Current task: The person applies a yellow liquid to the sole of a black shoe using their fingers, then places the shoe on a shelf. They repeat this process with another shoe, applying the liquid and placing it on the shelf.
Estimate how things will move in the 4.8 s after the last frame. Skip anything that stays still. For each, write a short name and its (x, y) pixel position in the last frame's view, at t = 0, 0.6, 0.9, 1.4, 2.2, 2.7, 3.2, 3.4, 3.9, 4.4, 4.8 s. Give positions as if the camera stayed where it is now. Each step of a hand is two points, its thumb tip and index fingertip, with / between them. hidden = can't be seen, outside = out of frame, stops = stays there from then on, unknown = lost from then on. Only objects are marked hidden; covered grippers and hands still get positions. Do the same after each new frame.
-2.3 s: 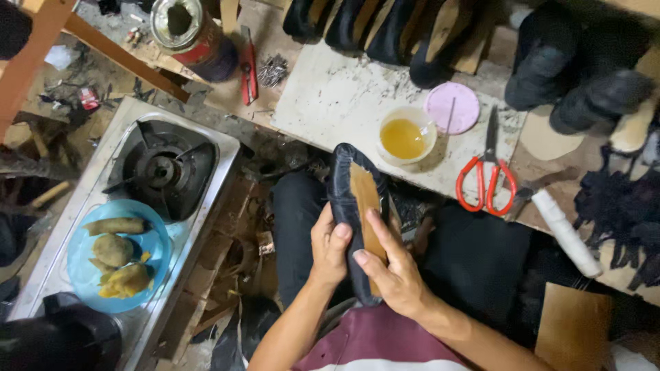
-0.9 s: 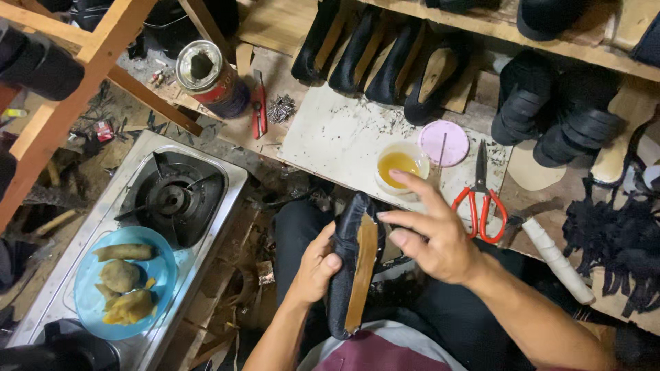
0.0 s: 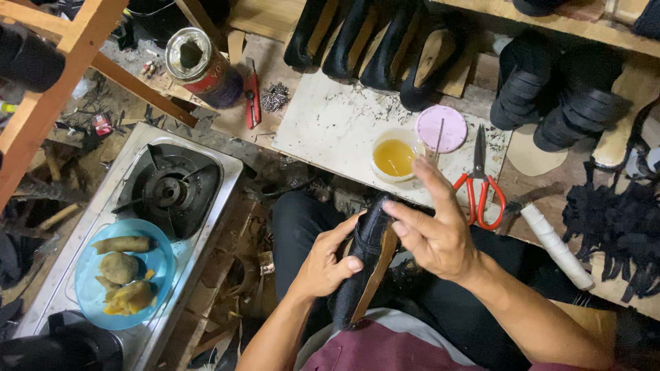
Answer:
black shoe with tan sole on a wooden last: (366, 264) (362, 255) (360, 256) (342, 252) (364, 257) (329, 241) (341, 248) (354, 250) (362, 247) (364, 238) (350, 231)
left hand: (360, 263)/(366, 214) (359, 250)/(360, 208) (353, 252)/(356, 210) (324, 238)/(335, 202) (350, 237)/(361, 207) (306, 226)/(333, 215) (318, 245)/(331, 217) (332, 251)/(345, 220) (342, 246)/(353, 217) (346, 237)/(350, 208) (328, 228)/(338, 208)
right hand: (396, 225)/(385, 207) (378, 244)/(370, 229) (390, 220)/(383, 205) (382, 185)/(397, 159) (374, 241)/(361, 225) (386, 186)/(391, 165) (390, 194)/(397, 193) (373, 245)/(362, 221) (370, 260)/(359, 243) (368, 281)/(359, 263) (385, 238)/(385, 220)

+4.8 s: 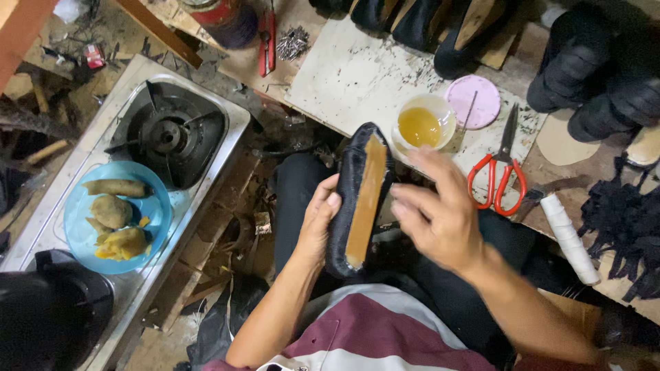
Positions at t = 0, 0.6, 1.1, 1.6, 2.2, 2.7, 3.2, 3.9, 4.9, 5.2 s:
black shoe with tan sole on a wooden last: (359, 201) (348, 197) (367, 191) (370, 199) (350, 184) (337, 210) (341, 228) (357, 234) stops
left hand: (337, 195)/(348, 175) (322, 194)/(335, 175) (345, 192)/(350, 167) (349, 191)/(359, 174) (326, 191)/(336, 162) (281, 205)/(330, 179) (308, 217)/(337, 190) (332, 222)/(359, 189) (339, 226)/(361, 193) (344, 229)/(362, 195)
right hand: (397, 212)/(399, 193) (416, 145)/(425, 149) (371, 256)/(357, 237) (369, 269)/(357, 250) (386, 276)/(385, 239) (417, 230)/(445, 169) (399, 155)/(415, 119) (405, 199)/(401, 172) (405, 198)/(399, 180) (396, 199)/(392, 180)

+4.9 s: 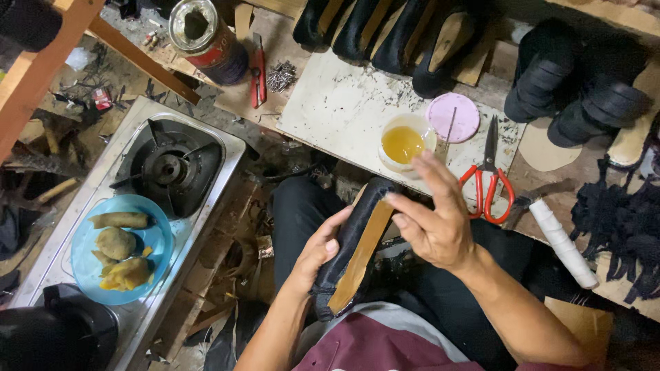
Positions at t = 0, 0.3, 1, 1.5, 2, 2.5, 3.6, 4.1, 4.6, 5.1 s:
black shoe with tan sole on a wooden last: (357, 248) (358, 250) (347, 243) (343, 241) (359, 238) (362, 242) (357, 228) (367, 227) (361, 229) (355, 232)
left hand: (334, 245)/(354, 211) (338, 247)/(355, 213) (326, 235)/(342, 203) (319, 237)/(336, 203) (338, 235)/(350, 201) (340, 241)/(354, 205) (327, 236)/(344, 195) (339, 225)/(353, 195) (336, 220)/(354, 194) (328, 223)/(347, 197)
right hand: (395, 213)/(387, 196) (387, 214)/(381, 196) (395, 160)/(403, 137) (396, 172)/(406, 176) (373, 235)/(362, 217) (378, 218)/(368, 204) (377, 243)/(364, 212) (362, 264)/(350, 245) (371, 242)/(369, 225) (405, 169)/(418, 161)

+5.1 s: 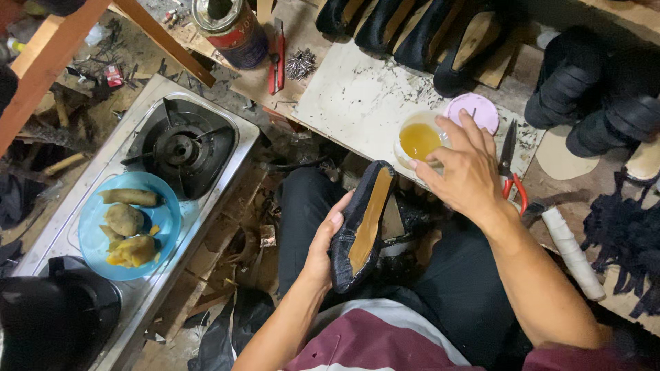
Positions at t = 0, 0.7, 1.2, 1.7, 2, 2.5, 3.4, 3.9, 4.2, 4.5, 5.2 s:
left hand: (337, 216)/(357, 192) (343, 210)/(362, 191) (348, 210)/(368, 193) (351, 216)/(369, 198) (350, 215)/(373, 199) (351, 215)/(371, 198) (346, 219)/(360, 199) (340, 218)/(356, 202) (343, 218)/(357, 204) (341, 213)/(358, 200) (330, 218)/(355, 198)
right hand: (417, 167)/(431, 161) (382, 259)/(377, 237) (363, 289)/(351, 249) (367, 285)/(352, 258) (367, 290)/(355, 271) (367, 272)/(357, 256) (413, 189)/(424, 163) (418, 172)/(429, 159) (422, 168)/(432, 163) (415, 208)/(417, 190) (390, 265)/(389, 230)

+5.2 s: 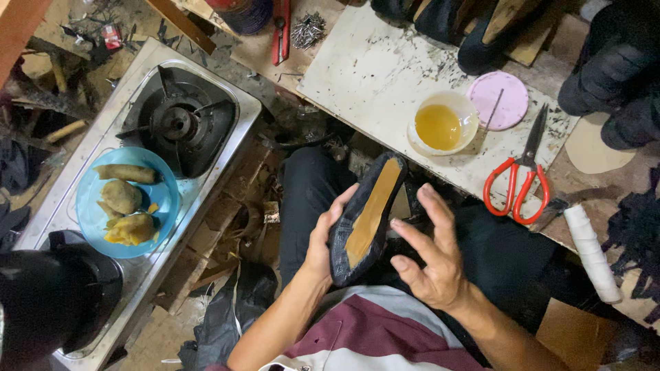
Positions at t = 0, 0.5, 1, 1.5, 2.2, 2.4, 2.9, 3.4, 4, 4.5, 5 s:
black shoe with tan sole on a wooden last: (368, 218) (354, 219) (351, 223) (352, 195) (372, 248) (355, 233) (347, 228) (364, 224) (379, 242) (390, 222) (335, 122)
left hand: (335, 204)/(362, 183) (318, 226)/(344, 186) (311, 227)/(341, 192) (332, 233)/(319, 157) (324, 228)/(376, 219) (317, 234)/(365, 206) (311, 232)/(353, 200) (333, 232)/(364, 199) (347, 228)/(372, 210) (324, 230)/(343, 212) (267, 179)/(290, 145)
right hand: (396, 258)/(397, 221) (413, 156)/(435, 123) (438, 151)/(454, 156) (382, 266)/(395, 199) (434, 206)/(436, 147) (437, 150)/(450, 117) (428, 144)/(445, 140) (382, 237)/(386, 200) (434, 195)/(444, 135) (467, 195)/(485, 136) (410, 232)/(410, 206)

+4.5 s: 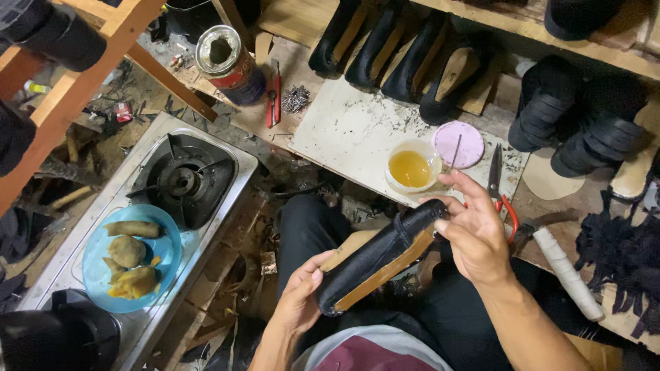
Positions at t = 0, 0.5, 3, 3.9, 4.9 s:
black shoe with tan sole on a wooden last: (379, 258) (321, 170) hidden hidden hidden
left hand: (318, 271)/(336, 253) (263, 223)/(282, 193) outside (395, 309)/(389, 297) (287, 280)/(284, 267)
right hand: (444, 226)/(450, 173) (401, 269)/(399, 244) (373, 277)/(369, 257) (399, 268)/(403, 252) (396, 298)/(397, 278)

